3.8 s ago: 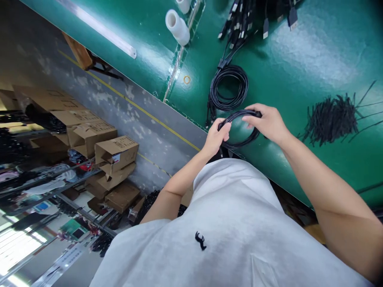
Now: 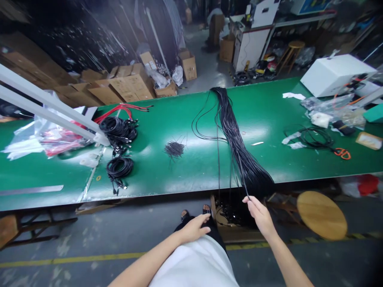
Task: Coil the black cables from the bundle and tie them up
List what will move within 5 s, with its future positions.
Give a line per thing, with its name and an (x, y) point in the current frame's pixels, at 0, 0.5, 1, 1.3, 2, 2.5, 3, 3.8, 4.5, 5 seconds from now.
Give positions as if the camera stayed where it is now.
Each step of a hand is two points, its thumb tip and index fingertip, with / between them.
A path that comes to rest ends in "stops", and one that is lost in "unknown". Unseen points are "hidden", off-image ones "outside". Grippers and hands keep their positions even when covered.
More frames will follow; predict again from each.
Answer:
black cable: (246, 190) (238, 201) (256, 216) outside (199, 235) (216, 268) (206, 231) (132, 253) outside outside
right hand: (244, 210)/(238, 214) (247, 148)/(245, 155) unknown

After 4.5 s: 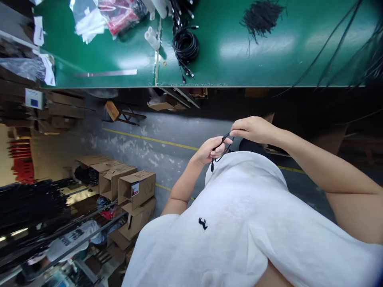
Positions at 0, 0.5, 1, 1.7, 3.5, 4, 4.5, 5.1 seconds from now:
black cable: (223, 142) (214, 136) (219, 129) (193, 127) (219, 106) (188, 105) (238, 111) (212, 117)
left hand: (225, 138)/(229, 143) (192, 131)/(200, 127) (222, 125)/(227, 129) (176, 119)/(182, 115) (205, 104)/(210, 100) (159, 99)/(160, 88) (247, 108)/(249, 118) (190, 107)/(199, 101)
right hand: (231, 132)/(234, 135) (250, 109)/(246, 114) (237, 134)/(241, 138) (272, 126)/(271, 129) (294, 148)/(304, 155) (303, 80)/(293, 84) (256, 103)/(255, 111) (314, 83)/(310, 87)

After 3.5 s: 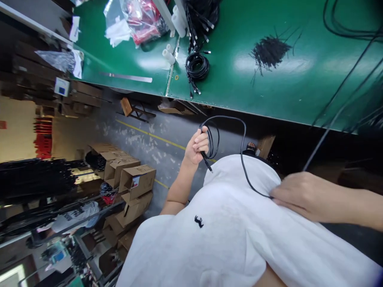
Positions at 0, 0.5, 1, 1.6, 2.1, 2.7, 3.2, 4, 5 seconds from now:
black cable: (212, 137) (187, 130) (228, 144) (209, 139) (236, 150) (202, 141) (240, 155) (221, 151) (222, 148)
left hand: (203, 130)/(206, 130) (163, 122)/(165, 115) (234, 145)/(237, 150) (189, 131)/(196, 129) (239, 151)/(241, 156) (198, 132)/(202, 126) (228, 141)/(233, 152) (237, 156)/(239, 157) (207, 136)/(209, 143)
right hand: (267, 189)/(278, 195) (293, 123)/(286, 123) (243, 141)/(244, 145) (309, 123)/(306, 124) (249, 141)/(250, 146) (282, 162)/(277, 165) (266, 131)/(265, 136) (246, 157)/(250, 159) (237, 144)/(235, 140)

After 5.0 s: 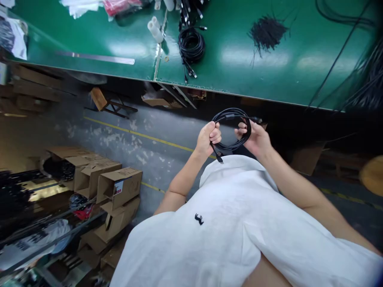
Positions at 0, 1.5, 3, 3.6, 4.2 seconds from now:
black cable: (231, 130) (236, 65) (241, 83) (236, 92) (236, 83)
black twist tie: hidden (273, 44) (242, 83) hidden hidden
left hand: (213, 117)/(216, 125) (239, 55)/(234, 75) (237, 72)/(242, 77) (246, 75)/(245, 82) (240, 64)/(236, 80)
right hand: (249, 123)/(243, 121) (276, 45)/(276, 46) (243, 81)/(239, 87) (240, 79)/(242, 83) (241, 74)/(235, 76)

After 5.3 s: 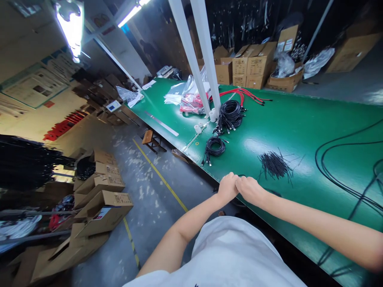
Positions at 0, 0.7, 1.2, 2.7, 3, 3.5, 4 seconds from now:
black cable: (241, 190) (244, 193) (250, 181) (225, 141) (217, 145) stops
left hand: (240, 184)/(239, 181) (254, 206)/(254, 197) (244, 185)/(245, 185) (215, 145)/(217, 141) (211, 149)/(210, 145) (208, 147)/(209, 144) (208, 165)/(207, 158)
right hand: (244, 186)/(241, 187) (252, 187)/(251, 189) (247, 180)/(249, 185) (221, 155)/(222, 155) (212, 155)/(212, 154) (213, 161)/(210, 156) (287, 269)/(282, 269)

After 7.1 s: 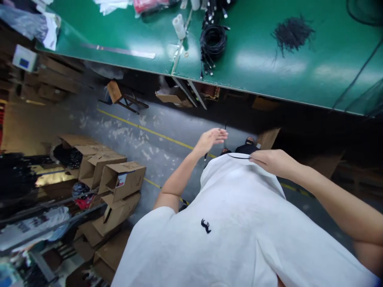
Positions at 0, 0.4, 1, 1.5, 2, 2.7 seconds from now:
black cable: (232, 155) (245, 134) (223, 116) (271, 120) (248, 109) (245, 121)
left hand: (218, 128)/(222, 132) (249, 134)/(249, 142) (216, 91)/(228, 89) (276, 110)/(273, 127) (236, 86)/(245, 91) (230, 92)/(247, 91)

